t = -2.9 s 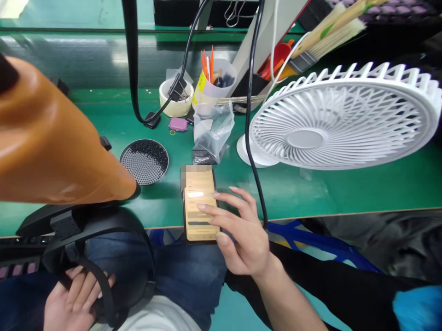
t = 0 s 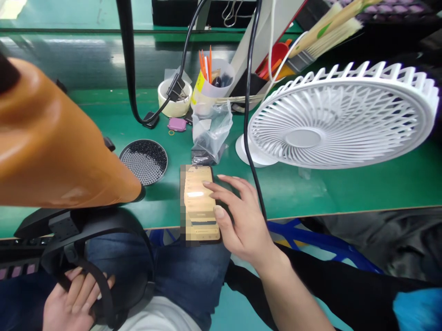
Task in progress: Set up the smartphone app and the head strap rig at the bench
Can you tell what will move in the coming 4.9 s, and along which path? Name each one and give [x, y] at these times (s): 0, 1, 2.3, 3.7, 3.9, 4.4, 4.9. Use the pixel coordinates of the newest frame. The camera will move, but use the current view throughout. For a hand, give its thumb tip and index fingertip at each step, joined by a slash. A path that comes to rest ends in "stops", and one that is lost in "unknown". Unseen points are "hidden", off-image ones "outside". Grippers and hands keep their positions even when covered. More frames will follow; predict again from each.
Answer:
right hand: [216, 207]/[209, 198] [227, 219]/[218, 217] [223, 215]/[214, 211] [230, 214]/[219, 212] [229, 214]/[219, 215] [221, 222]/[212, 222] [220, 222]/[211, 222]

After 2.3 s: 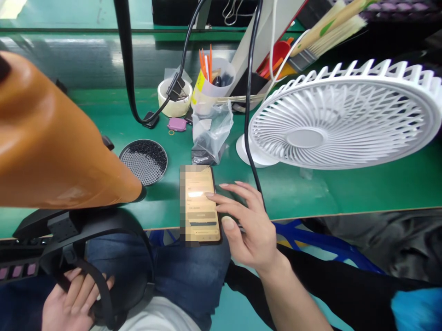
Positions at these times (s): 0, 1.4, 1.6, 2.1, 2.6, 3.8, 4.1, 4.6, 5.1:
right hand: [224, 216]/[214, 211] [230, 215]/[219, 212] [230, 215]/[219, 216] [222, 223]/[212, 222] [220, 223]/[211, 222] [220, 225]/[211, 224] [220, 225]/[211, 225] [220, 222]/[210, 222] [222, 220]/[211, 219]

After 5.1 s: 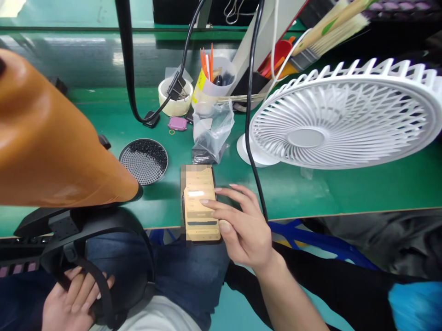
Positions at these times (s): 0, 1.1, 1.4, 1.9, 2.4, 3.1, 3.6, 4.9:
left hand: [75, 273]/[72, 279] [78, 276]/[74, 280] [76, 269]/[69, 288] [76, 274]/[72, 283] [79, 269]/[65, 296] [78, 268]/[70, 288] [79, 268]/[68, 291] [78, 277]/[74, 278]

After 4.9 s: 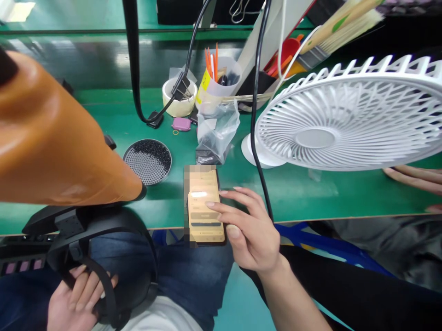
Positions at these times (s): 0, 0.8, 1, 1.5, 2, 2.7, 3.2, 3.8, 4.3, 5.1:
right hand: [229, 223]/[217, 222] [233, 224]/[220, 224] [228, 225]/[218, 224] [237, 223]/[226, 223] [228, 214]/[217, 213] [225, 225]/[215, 225] [227, 224]/[216, 223] [228, 225]/[218, 225] [226, 217]/[216, 215] [224, 223]/[215, 221]

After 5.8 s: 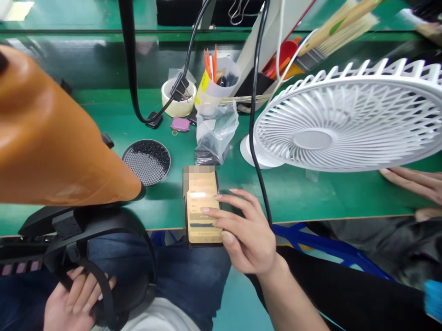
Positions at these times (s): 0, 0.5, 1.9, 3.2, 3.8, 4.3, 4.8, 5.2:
right hand: [222, 227]/[213, 227] [222, 228]/[212, 226] [225, 218]/[214, 217] [225, 219]/[217, 221] [221, 212]/[213, 203] [224, 215]/[215, 215] [225, 217]/[215, 219] [224, 215]/[214, 215]

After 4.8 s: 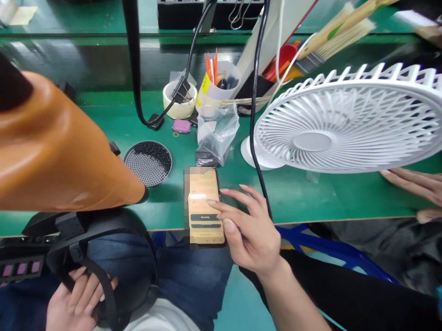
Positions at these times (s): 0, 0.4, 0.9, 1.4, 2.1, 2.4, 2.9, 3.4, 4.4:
black smartphone: [205, 207] [205, 207] [205, 207] [205, 207] [205, 207] [205, 207] [205, 207] [205, 207] [201, 230]
left hand: [80, 276]/[76, 281] [80, 279]/[76, 281] [80, 277]/[78, 279] [82, 277]/[80, 278] [80, 279]/[80, 281] [80, 279]/[82, 276] [80, 276]/[78, 281] [82, 272]/[71, 290] [61, 277]/[45, 317]
right hand: [227, 218]/[217, 220] [226, 216]/[215, 216] [225, 216]/[216, 216] [220, 219]/[212, 210] [247, 241]/[235, 242] [249, 253]/[237, 255] [246, 253]/[234, 255] [249, 250]/[236, 248] [218, 237]/[190, 233]

